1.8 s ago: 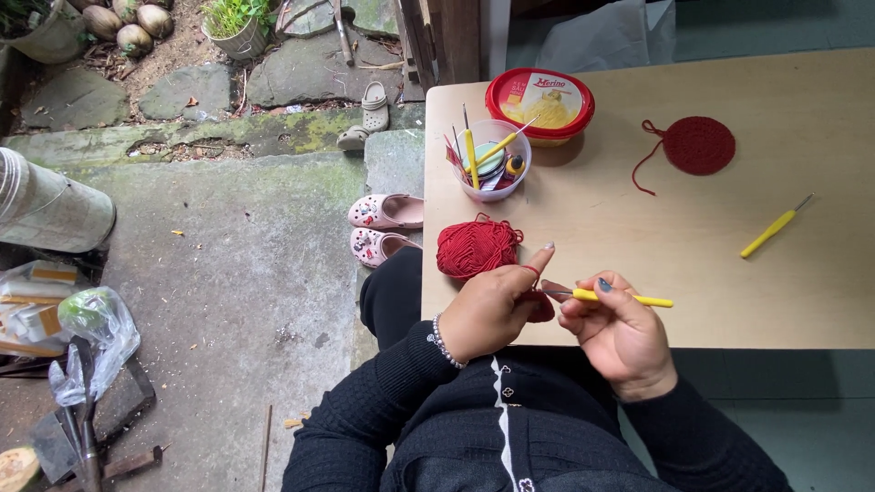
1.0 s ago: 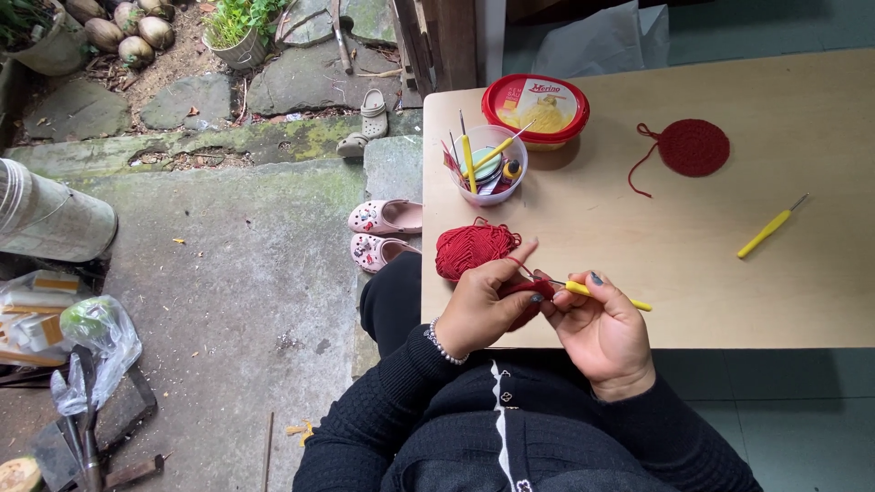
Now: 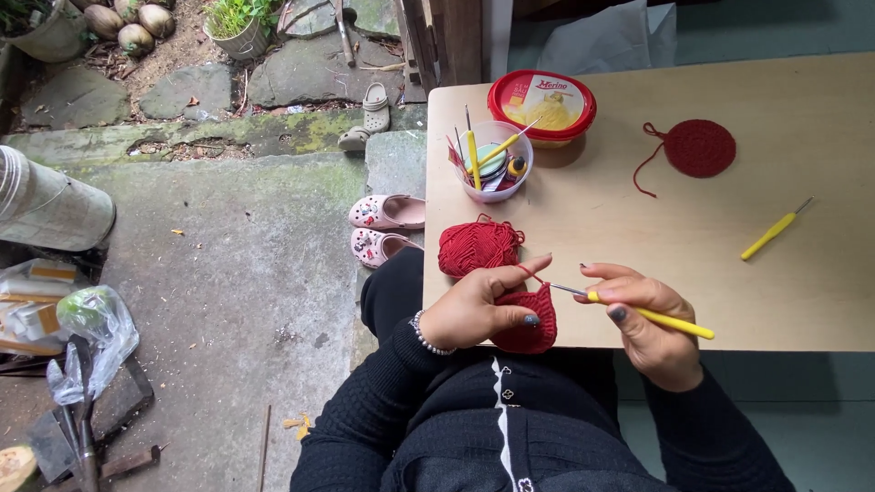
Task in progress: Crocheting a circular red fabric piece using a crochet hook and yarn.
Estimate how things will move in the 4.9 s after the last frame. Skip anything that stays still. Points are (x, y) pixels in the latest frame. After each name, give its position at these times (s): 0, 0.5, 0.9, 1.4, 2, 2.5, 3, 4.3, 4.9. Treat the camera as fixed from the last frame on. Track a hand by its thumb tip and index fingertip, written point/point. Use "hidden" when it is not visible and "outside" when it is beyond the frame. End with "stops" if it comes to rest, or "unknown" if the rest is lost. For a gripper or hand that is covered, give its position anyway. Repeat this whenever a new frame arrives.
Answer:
yellow-handled crochet hook: (633, 312) (639, 308) (598, 292) (615, 289) (608, 305) (622, 289) (638, 307) (613, 298) (608, 287)
red crochet circle in progress: (526, 321) (527, 319) (531, 308) (540, 315) (548, 308) (530, 328) (527, 330) (543, 298) (527, 311)
left hand: (543, 317)/(555, 252) (528, 312)/(555, 268) (540, 307)/(532, 219) (550, 314)/(548, 224) (552, 303)/(553, 238) (545, 310)/(559, 265) (539, 311)/(560, 266) (536, 294)/(554, 263) (536, 291)/(540, 237)
right hand: (607, 309)/(599, 299) (622, 311)/(607, 308) (587, 278)/(575, 277) (611, 277)/(595, 279) (601, 285)/(590, 276) (616, 285)/(600, 286) (607, 301)/(594, 302) (608, 286)/(591, 286) (597, 272)/(581, 270)

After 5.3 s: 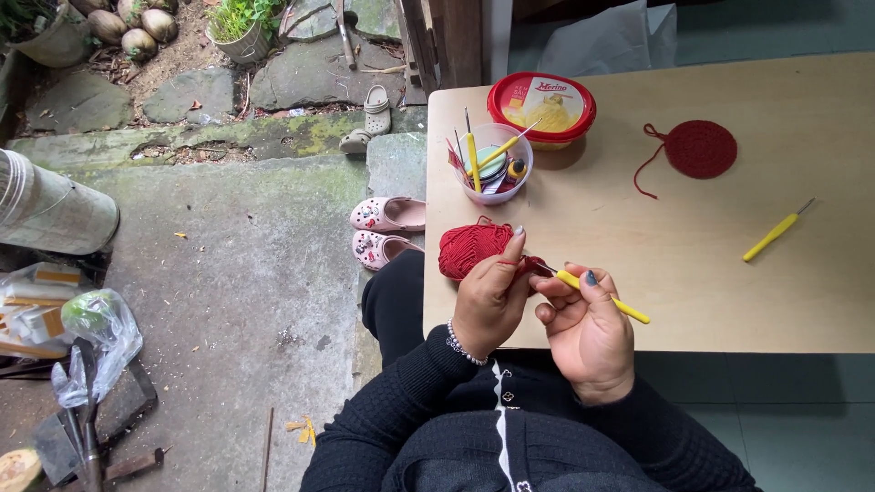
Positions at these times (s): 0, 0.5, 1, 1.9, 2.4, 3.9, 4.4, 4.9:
yellow-handled crochet hook: (593, 294) (611, 298) (621, 312) (610, 292) (610, 285) (613, 302) (637, 325) (603, 297)
red crochet circle in progress: (530, 272) (518, 311) (514, 318) (529, 305) (540, 310) (522, 318) (512, 334) (532, 313)
left hand: (530, 270)/(528, 232) (532, 290)/(533, 233) (530, 310)/(546, 249) (534, 306)/(538, 243) (537, 304)/(529, 222) (531, 309)/(532, 235) (512, 329)/(553, 275) (535, 307)/(532, 230)
right hand: (584, 275)/(571, 268) (599, 293)/(579, 285) (604, 310)/(586, 301) (592, 280)/(572, 279) (600, 271)/(581, 272) (609, 300)/(583, 281) (625, 332)/(597, 320) (603, 287)/(576, 280)

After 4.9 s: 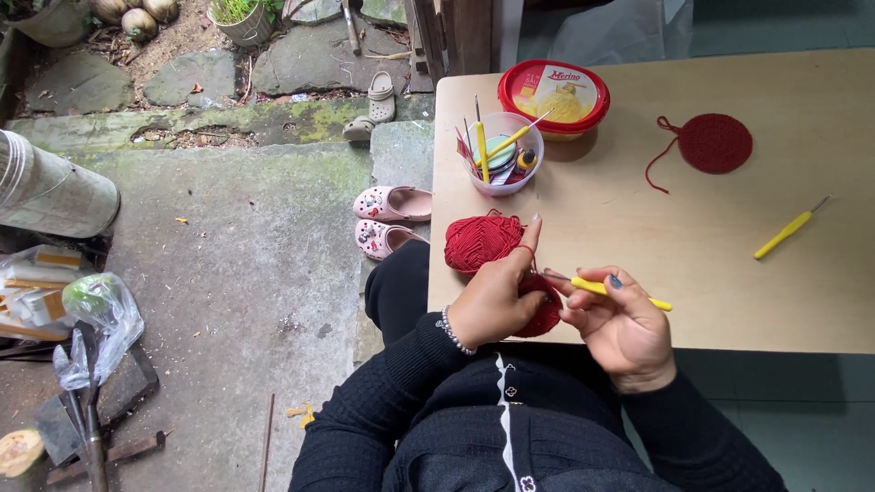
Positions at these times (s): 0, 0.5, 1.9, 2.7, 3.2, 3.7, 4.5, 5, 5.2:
yellow-handled crochet hook: (611, 291) (602, 296) (601, 292) (615, 278) (629, 249) (637, 262) (620, 232) stops
red crochet circle in progress: (539, 306) (536, 314) (532, 324) (537, 317) (540, 283) (580, 301) (578, 282) stops
left hand: (542, 299)/(541, 221) (552, 310)/(547, 215) (521, 251)/(534, 222) (536, 299)/(524, 227) (528, 270)/(505, 186) (562, 304)/(565, 284) (579, 322)/(587, 285) (553, 291)/(566, 275) (569, 313)/(564, 272)
right hand: (612, 281)/(585, 273) (604, 285)/(580, 283) (599, 280)/(574, 278) (621, 265)/(588, 266) (631, 234)/(592, 235) (631, 253)/(611, 255) (588, 325)/(591, 280) (608, 295)/(599, 269) (573, 305)/(592, 260)

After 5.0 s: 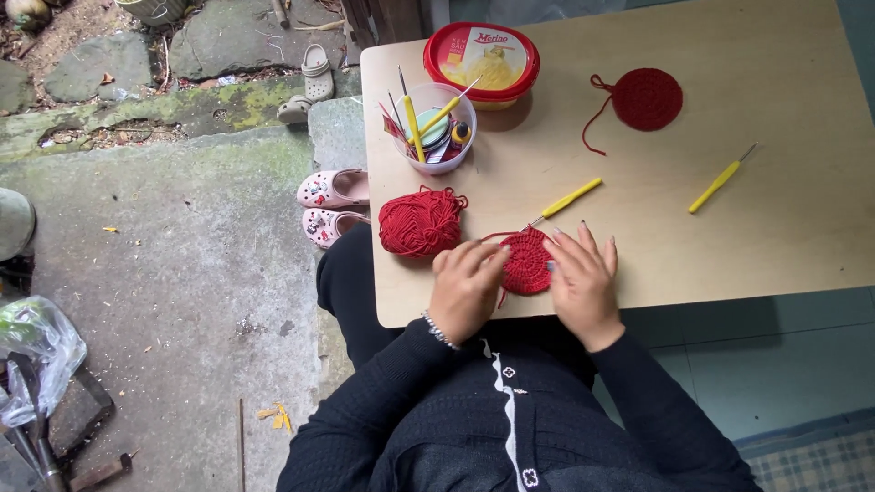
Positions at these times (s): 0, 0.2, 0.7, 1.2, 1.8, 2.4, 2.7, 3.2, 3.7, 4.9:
finished red crochet circle: (647, 98) (647, 98) (647, 98) (647, 98) (647, 98) (647, 98) (647, 98) (647, 98) (641, 174) (512, 251)
left hand: (500, 270)/(510, 253) (518, 289)/(511, 248) (525, 340)/(519, 281) (499, 343)/(515, 278) (521, 282)/(494, 236) (522, 296)/(495, 239) (516, 292)/(484, 230) (510, 288)/(500, 244) (500, 279)/(495, 241) (499, 243)/(502, 224)
right hand: (555, 266)/(544, 242) (523, 280)/(538, 233) (565, 269)/(556, 240) (511, 303)/(505, 258) (521, 288)/(539, 248) (536, 292)/(537, 273) (535, 288)/(542, 267) (637, 167)/(642, 156) (646, 201)/(652, 190) (546, 237)/(545, 232)

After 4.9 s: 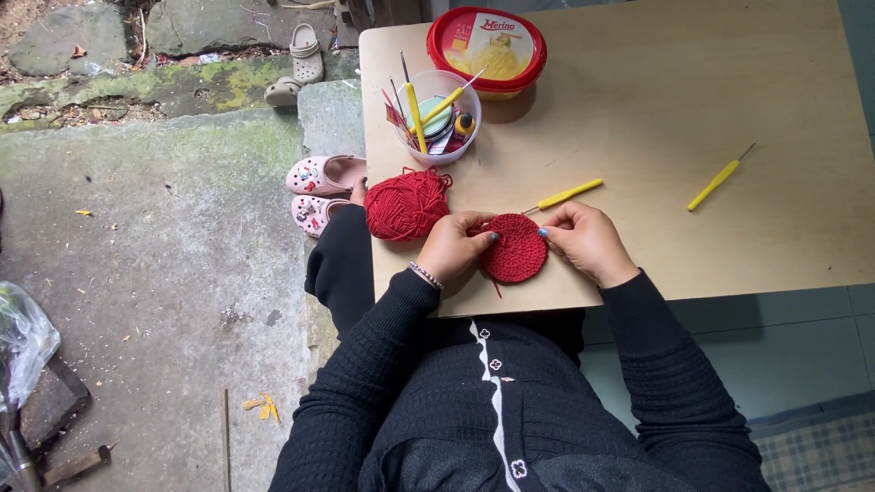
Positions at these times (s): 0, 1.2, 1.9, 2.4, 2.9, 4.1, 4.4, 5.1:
yellow-handled crochet hook: (563, 197) (546, 205) (539, 235) (557, 239) (574, 246) (613, 240) (613, 259) (646, 228)
red crochet circle in progress: (516, 251) (516, 251) (503, 231) (503, 256) (512, 262) (560, 292) (560, 309) (587, 277)
finished red crochet circle: (513, 247) (657, 167) stops
left hand: (499, 238)/(501, 219) (461, 295)/(462, 275) (507, 236)/(507, 204) (494, 232)/(498, 225) (492, 241)/(472, 182) (500, 268)/(527, 259) (514, 265)/(533, 230) (566, 213)/(570, 221)
right hand: (545, 233)/(545, 227) (559, 210)/(543, 196) (551, 240)/(534, 226) (555, 250)/(547, 204) (538, 235)/(538, 211) (582, 242)/(566, 220) (584, 265)/(568, 244) (616, 225)/(605, 203)

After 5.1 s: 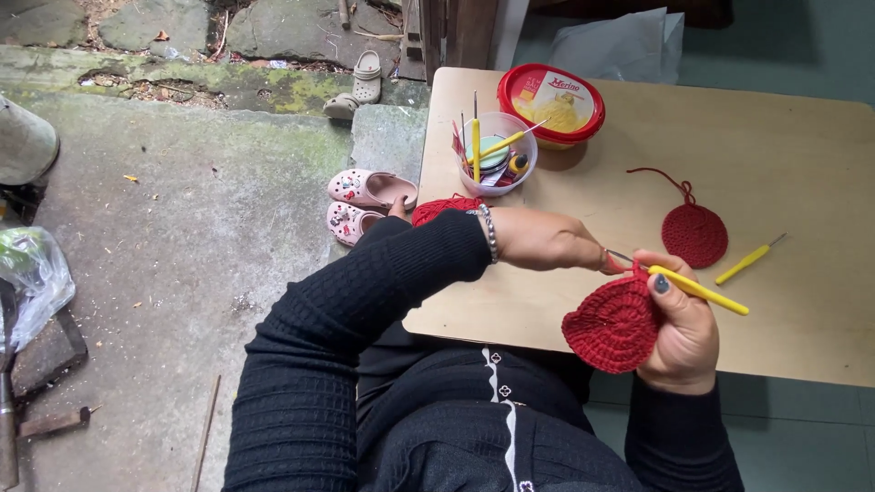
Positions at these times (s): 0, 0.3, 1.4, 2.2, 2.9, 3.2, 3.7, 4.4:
yellow-handled crochet hook: (684, 284) (707, 287) (645, 303) (502, 269) (600, 198) (603, 253) (583, 276) (591, 281)
red crochet circle in progress: (612, 325) (631, 324) (583, 314) (472, 306) (539, 241) (557, 273) (529, 299) (525, 308)
red yarn ball: (444, 215) (444, 215) (444, 215) (439, 225) (603, 169) stops
left hand: (611, 257)/(607, 268) (629, 257)/(644, 284) (603, 291)/(611, 252) (457, 248)/(467, 250) (509, 169)/(535, 155) (563, 231)/(571, 214) (543, 264)/(544, 254) (541, 295)/(537, 213)
right hand: (653, 279)/(644, 257) (677, 280)/(669, 257) (607, 274)/(613, 250) (459, 245)/(436, 230) (667, 186)/(673, 165) (587, 312)/(599, 223) (550, 274)/(554, 240) (572, 276)/(562, 262)

